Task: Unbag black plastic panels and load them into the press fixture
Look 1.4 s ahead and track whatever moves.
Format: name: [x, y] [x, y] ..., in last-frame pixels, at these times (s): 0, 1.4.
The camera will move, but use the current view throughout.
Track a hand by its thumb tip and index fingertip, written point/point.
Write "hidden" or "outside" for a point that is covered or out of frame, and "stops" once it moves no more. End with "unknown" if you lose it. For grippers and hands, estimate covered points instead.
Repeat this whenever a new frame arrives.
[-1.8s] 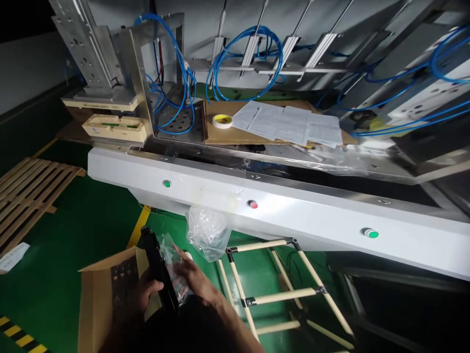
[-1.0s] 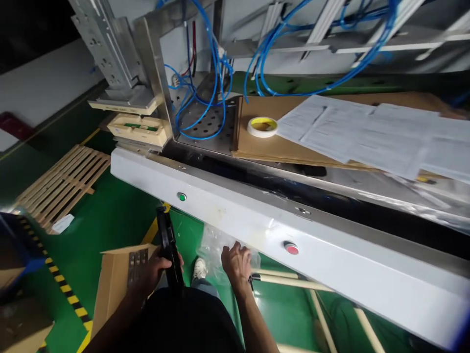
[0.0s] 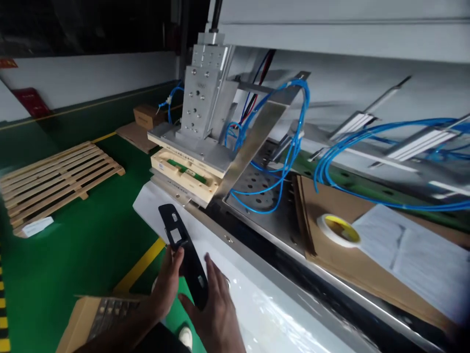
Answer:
black plastic panel: [184, 255] [185, 168]
left hand: [181, 249]/[179, 245] [170, 161]/[171, 156]
right hand: [188, 289]/[210, 256] [193, 180]/[202, 173]

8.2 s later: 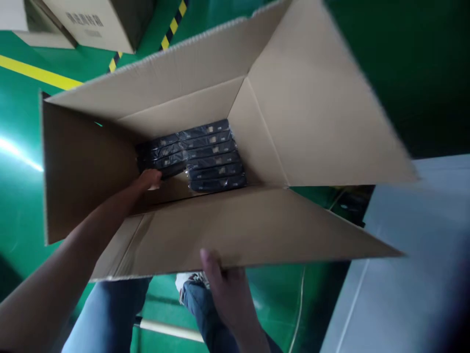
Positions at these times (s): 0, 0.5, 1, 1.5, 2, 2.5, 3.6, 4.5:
open cardboard box of panels: [198, 162] [181, 168] [159, 177] [131, 187] stops
black plastic panel: [169, 172] [182, 173] [184, 170] hidden hidden hidden hidden hidden
clear plastic bag: [169, 172] [182, 173] [184, 170] hidden hidden hidden hidden hidden
left hand: [164, 184]/[159, 180] [160, 188]/[154, 180] [174, 180]/[174, 166] unknown

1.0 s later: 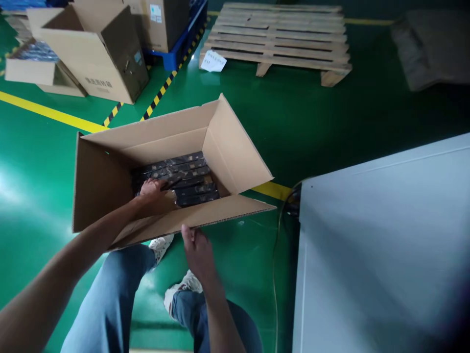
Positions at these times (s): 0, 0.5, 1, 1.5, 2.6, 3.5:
open cardboard box of panels: [160, 180] [145, 184] stops
black plastic panel: [173, 182] [147, 345] outside hidden outside outside
clear plastic bag: [173, 182] [154, 339] outside hidden outside outside
left hand: [166, 189]/[166, 180] outside/[148, 322] outside unknown

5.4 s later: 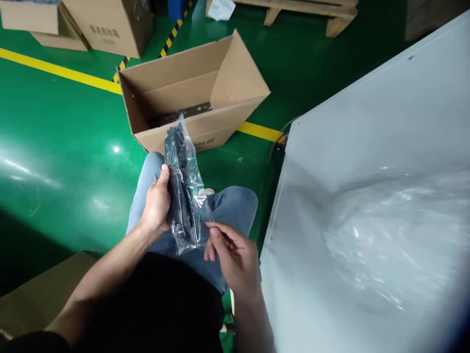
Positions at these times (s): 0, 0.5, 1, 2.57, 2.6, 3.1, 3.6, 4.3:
black plastic panel: hidden [188, 187] hidden [201, 231] [201, 231] [201, 247] [201, 227] [201, 201]
clear plastic bag: [186, 189] [194, 189] [200, 211] [213, 239] [214, 240] [212, 255] [234, 240] [230, 215]
right hand: [209, 226]/[199, 220] [217, 226]/[218, 206] [218, 211]/[211, 210] [242, 205]/[241, 202] [242, 207]/[242, 203] [249, 220]/[244, 215] [274, 243]/[258, 238] [273, 212]/[260, 203]

